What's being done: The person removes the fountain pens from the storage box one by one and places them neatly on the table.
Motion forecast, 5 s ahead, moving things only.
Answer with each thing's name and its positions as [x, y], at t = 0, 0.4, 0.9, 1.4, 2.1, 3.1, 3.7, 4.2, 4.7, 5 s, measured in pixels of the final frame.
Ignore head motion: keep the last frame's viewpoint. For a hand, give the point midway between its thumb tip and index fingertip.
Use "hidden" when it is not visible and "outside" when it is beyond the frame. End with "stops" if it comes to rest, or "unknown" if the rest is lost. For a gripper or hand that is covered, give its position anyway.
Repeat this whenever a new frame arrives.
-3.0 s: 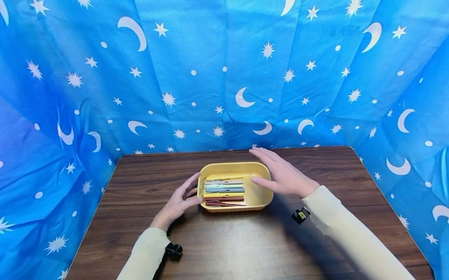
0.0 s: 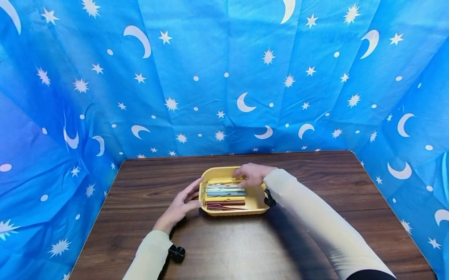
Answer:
yellow fountain pen: [227, 182] [227, 182] [227, 182] [227, 182] [227, 182] [228, 182] [227, 181] [229, 180] [232, 176] [240, 176]
right hand: [225, 180] [226, 181] [226, 181] [227, 181] [228, 179] [226, 181] [226, 183] [227, 177] [229, 173] [235, 173]

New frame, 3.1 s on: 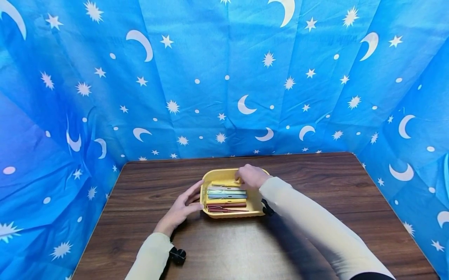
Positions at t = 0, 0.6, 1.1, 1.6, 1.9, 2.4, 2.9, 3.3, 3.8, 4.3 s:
yellow fountain pen: [229, 184] [229, 183] [231, 182] [233, 178] [241, 178] [253, 174] [275, 167] [293, 169] [301, 176] [300, 180]
right hand: [227, 183] [227, 185] [228, 178] [230, 175] [236, 175] [252, 172] [274, 166] [292, 167] [299, 172] [298, 176]

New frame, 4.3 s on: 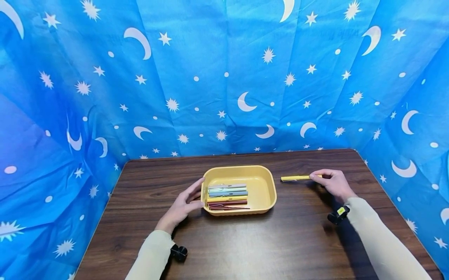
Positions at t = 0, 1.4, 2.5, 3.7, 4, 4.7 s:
right hand: [299, 174] [299, 178] [298, 178] [290, 167] [279, 161] [249, 156]

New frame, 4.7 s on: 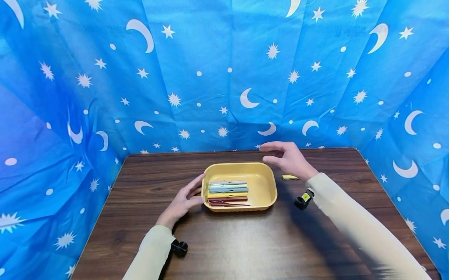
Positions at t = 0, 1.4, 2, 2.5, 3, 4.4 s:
right hand: [251, 153] [225, 159] [223, 169] [222, 173] [223, 176] [225, 181]

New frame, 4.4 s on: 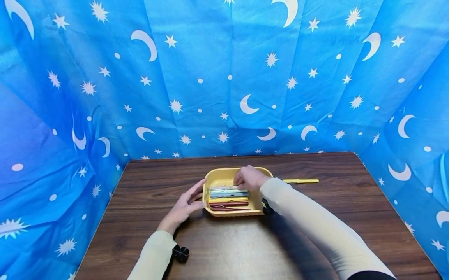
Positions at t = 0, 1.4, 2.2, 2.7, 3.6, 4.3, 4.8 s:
pale pink fountain pen: [229, 187] [230, 187] [232, 185] [231, 185] [238, 183] [251, 174] [270, 170]
right hand: [226, 185] [229, 184] [228, 185] [227, 183] [233, 178] [248, 171] [268, 167]

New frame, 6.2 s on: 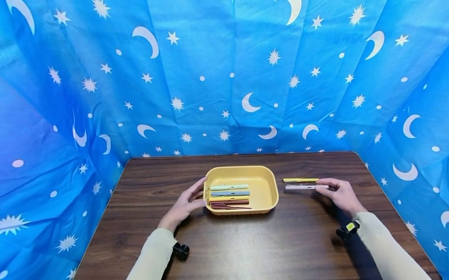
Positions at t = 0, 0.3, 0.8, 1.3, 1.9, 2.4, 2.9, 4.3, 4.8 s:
right hand: [305, 184] [303, 185] [302, 186] [303, 189] [301, 190] [301, 190] [302, 189] [291, 172] [272, 167]

